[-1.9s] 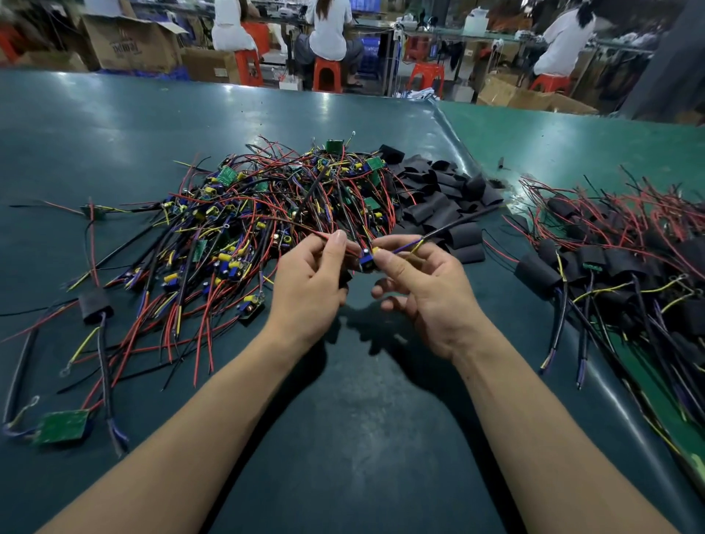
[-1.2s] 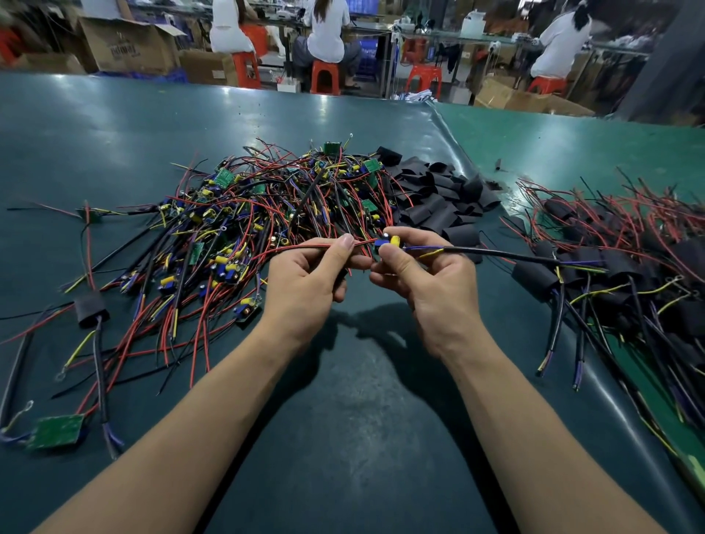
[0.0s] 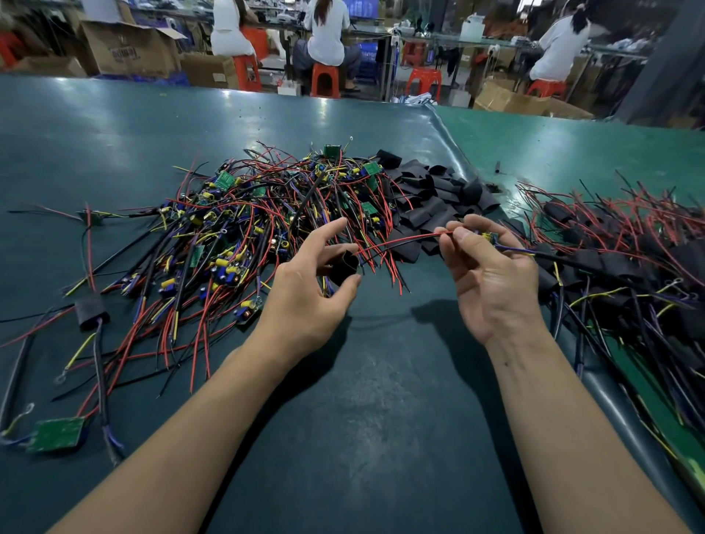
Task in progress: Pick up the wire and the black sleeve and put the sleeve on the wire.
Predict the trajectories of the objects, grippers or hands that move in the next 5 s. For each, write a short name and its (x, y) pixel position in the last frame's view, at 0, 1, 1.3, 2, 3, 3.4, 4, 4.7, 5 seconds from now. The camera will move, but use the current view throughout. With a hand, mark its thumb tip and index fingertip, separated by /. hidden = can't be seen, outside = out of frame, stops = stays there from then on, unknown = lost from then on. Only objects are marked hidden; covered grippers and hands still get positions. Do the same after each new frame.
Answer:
wire assembly with small circuit board: (483, 239) (431, 256) (457, 251) (455, 249) (369, 278) (372, 283) (395, 278) (380, 278) (384, 267)
black heat-shrink sleeve: (343, 266) (340, 282) (334, 286) (326, 279) (339, 285) (339, 289) (338, 292) (356, 283) (358, 275)
left hand: (360, 277)/(348, 218) (368, 287)/(365, 237) (373, 287)/(361, 246) (368, 276)/(343, 234) (356, 301)/(359, 233) (350, 303)/(349, 213) (344, 301)/(338, 268) (358, 284)/(362, 282) (356, 280)/(360, 272)
right hand: (451, 233)/(465, 221) (424, 237)/(421, 240) (432, 241)/(443, 235) (429, 240)/(440, 230) (353, 268)/(359, 270) (341, 294)/(346, 270) (373, 271)/(377, 271) (376, 265)/(381, 266) (385, 262)/(389, 253)

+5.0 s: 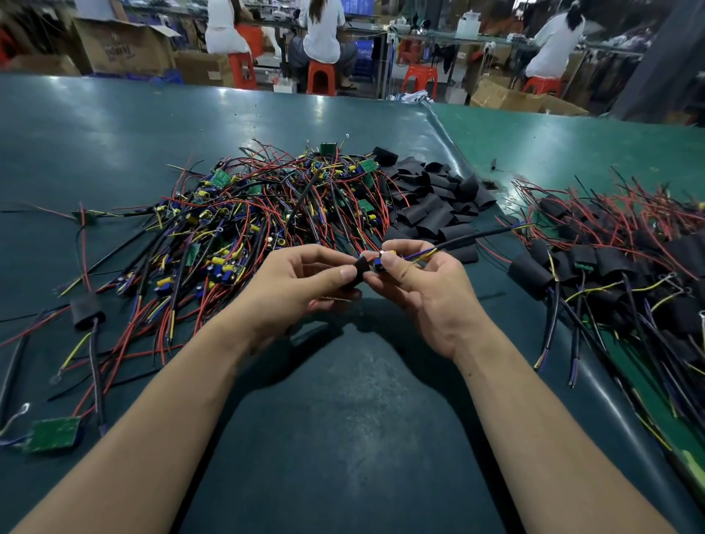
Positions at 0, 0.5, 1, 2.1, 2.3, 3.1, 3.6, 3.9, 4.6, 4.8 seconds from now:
wire assembly with small circuit board: (380, 263) (378, 258) (376, 255) (371, 259) (367, 264) (363, 263) (364, 260) (358, 263) hidden hidden
left hand: (352, 276)/(356, 269) (366, 292)/(360, 262) (360, 284)/(354, 255) (354, 273)/(357, 242) (362, 279)/(363, 245) (352, 279)/(359, 245) (352, 273)/(353, 242) (351, 273)/(351, 254) (340, 258)/(337, 251) (322, 273)/(309, 250)
right hand: (381, 259)/(385, 249) (378, 265)/(377, 244) (377, 261)/(382, 246) (374, 274)/(372, 260) (373, 274)/(370, 255) (378, 260)/(378, 257) (390, 243)/(373, 255) (380, 244)/(363, 248) (532, 241)/(529, 250) (508, 236)/(496, 243)

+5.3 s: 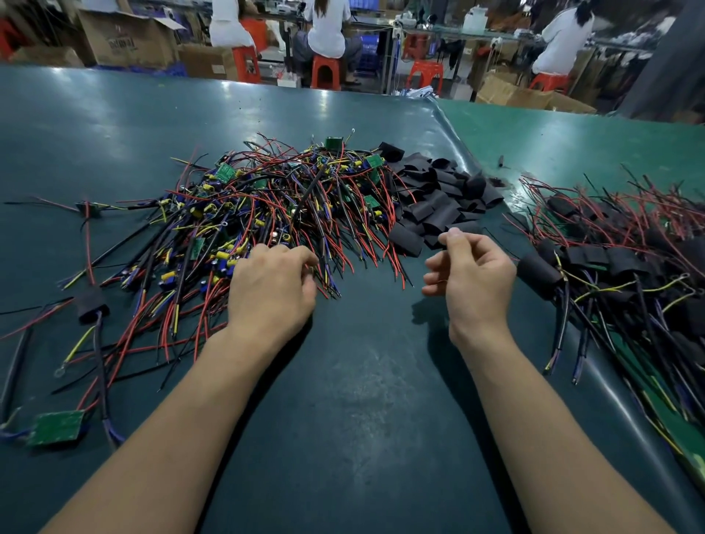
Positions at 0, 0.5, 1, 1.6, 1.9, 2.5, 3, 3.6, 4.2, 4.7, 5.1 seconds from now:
wire assembly with small circuit board: hidden (262, 262) (319, 260) (342, 279) (373, 253) (478, 236) (494, 251) (451, 258) (427, 268) (470, 227) (480, 226)
black heat-shrink sleeve: (470, 252) (470, 252) (470, 252) (470, 252) (470, 252) (468, 252) (467, 252) (414, 297) (366, 331) (362, 329) (350, 256)
left hand: (310, 265)/(311, 254) (252, 250)/(247, 233) (304, 222)/(308, 214) (338, 236)/(331, 224) (326, 222)/(322, 217) (364, 272)/(370, 265) (363, 272)/(369, 263) (370, 279)/(372, 278) (381, 355)/(391, 320) (379, 343)/(375, 313) (364, 274)/(353, 242)
right hand: (453, 232)/(440, 243) (436, 235)/(427, 248) (425, 238)/(417, 248) (354, 301)/(350, 253) (369, 259)/(373, 246) (467, 219)/(473, 224) (485, 248)/(495, 215) (438, 255)/(444, 222) (418, 248)/(402, 247) (447, 228)/(455, 209) (461, 224)/(476, 210)

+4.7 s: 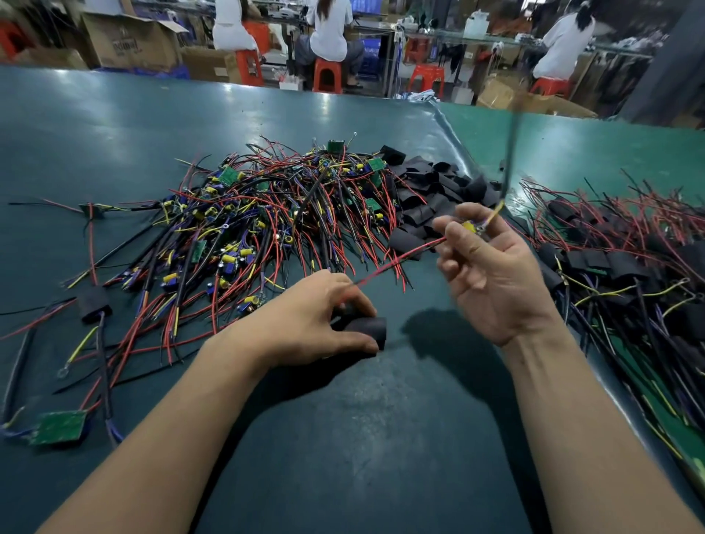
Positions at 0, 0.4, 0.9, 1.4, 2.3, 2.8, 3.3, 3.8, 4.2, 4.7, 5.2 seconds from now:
wire assembly with small circuit board: (471, 230) (481, 229) (482, 236) (485, 240) (475, 244) (481, 246) (479, 250) (436, 236) (388, 252) (379, 259) (371, 263)
black heat-shrink sleeve: (363, 331) (352, 258) (340, 249) (347, 254) (354, 278) (353, 271) (351, 263) (351, 271) (360, 270) stops
left hand: (380, 345)/(376, 316) (365, 277)/(355, 244) (357, 264)/(342, 231) (363, 273)/(354, 235) (360, 297)/(364, 257) (364, 287)/(363, 250) (361, 280)/(364, 245) (365, 288)/(355, 252) (373, 285)/(364, 251) (375, 286)/(368, 250) (370, 279)/(366, 246)
right hand: (449, 231)/(456, 213) (462, 227)/(477, 213) (462, 233)/(471, 212) (463, 240)/(470, 219) (462, 237)/(468, 221) (462, 243)/(470, 223) (461, 247)/(468, 228) (441, 229)/(432, 216) (402, 247)/(398, 237) (393, 263)/(395, 249) (395, 251)/(383, 252)

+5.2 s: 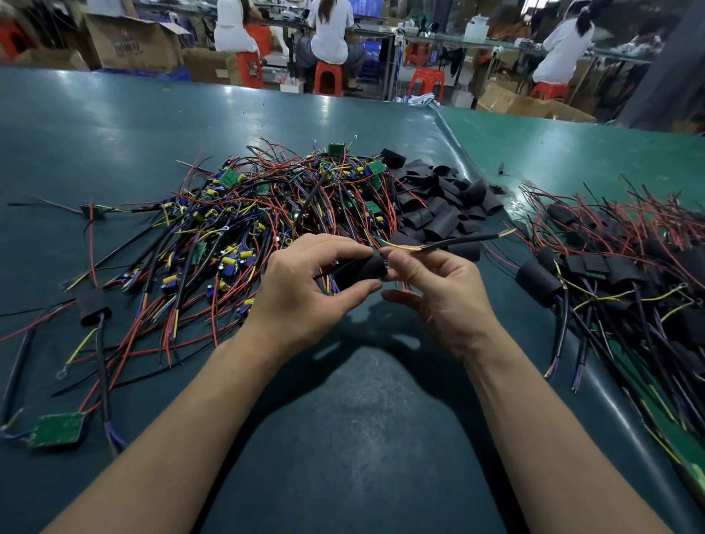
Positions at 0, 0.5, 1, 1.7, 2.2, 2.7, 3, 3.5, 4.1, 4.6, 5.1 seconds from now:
wire assembly with small circuit board: (372, 266) (362, 265) (607, 282) stops
black heat-shrink sleeve: (361, 271) (357, 266) (608, 280) stops
wire assembly with small circuit board: hidden hidden hidden (295, 245) (478, 254) (517, 253) (509, 243) (491, 234) (541, 235) (525, 241) (491, 243)
black heat-shrink sleeve: (406, 247) (406, 247) (406, 247) (406, 247) (406, 247) (406, 247) (406, 247) (406, 247) (411, 255) (380, 262) (332, 307)
left hand: (371, 283)/(367, 250) (372, 280)/(365, 249) (353, 260)/(344, 241) (304, 229)/(299, 248) (412, 310)/(407, 301) (385, 292)/(382, 290) (384, 289)/(381, 287) (370, 276)/(367, 279) (403, 264)/(417, 244) (382, 273)/(385, 241) (345, 313)/(347, 267)
right hand: (396, 255)/(384, 256) (383, 259)/(371, 241) (540, 225)/(530, 237) (445, 235)/(430, 252) (457, 221)/(452, 235) (484, 235)/(503, 233) (492, 222)/(520, 226) (511, 217)/(489, 222) (556, 217)/(555, 237) (552, 218)/(534, 236) (471, 238)/(473, 239)

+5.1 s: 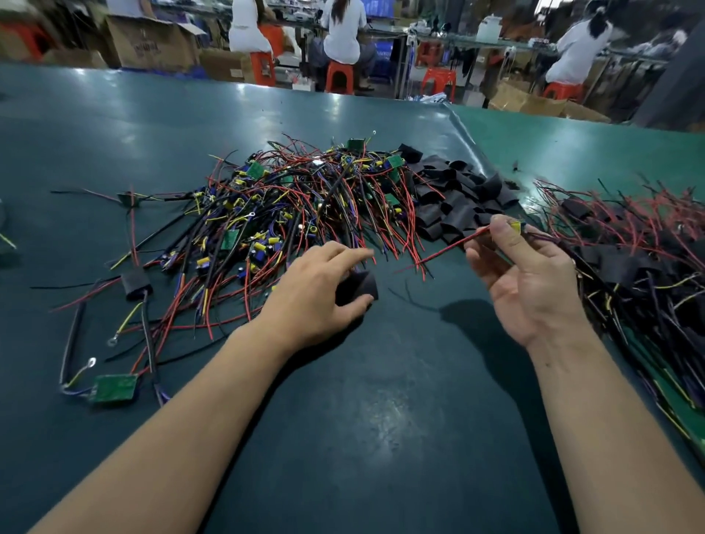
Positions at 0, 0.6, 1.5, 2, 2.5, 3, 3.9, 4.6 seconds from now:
wire assembly with small circuit board: (511, 228) (501, 245) (508, 247) (446, 235) (424, 248) (416, 258) (405, 263) (393, 269)
black heat-shrink sleeve: (357, 288) (360, 281) (379, 268) (381, 272) (381, 258) (385, 264) (384, 269) (377, 274)
left hand: (369, 294)/(370, 252) (372, 281)/(375, 262) (385, 276)/(379, 237) (391, 281)/(390, 245) (394, 266)/(386, 238) (398, 274)/(394, 243) (383, 290)/(394, 240) (384, 284)/(388, 256)
right hand: (492, 224)/(493, 224) (467, 246)/(479, 238) (470, 243)/(483, 236) (436, 238)/(411, 241) (421, 248)/(401, 243) (426, 252)/(425, 257) (422, 256)/(423, 261) (412, 255)/(408, 256)

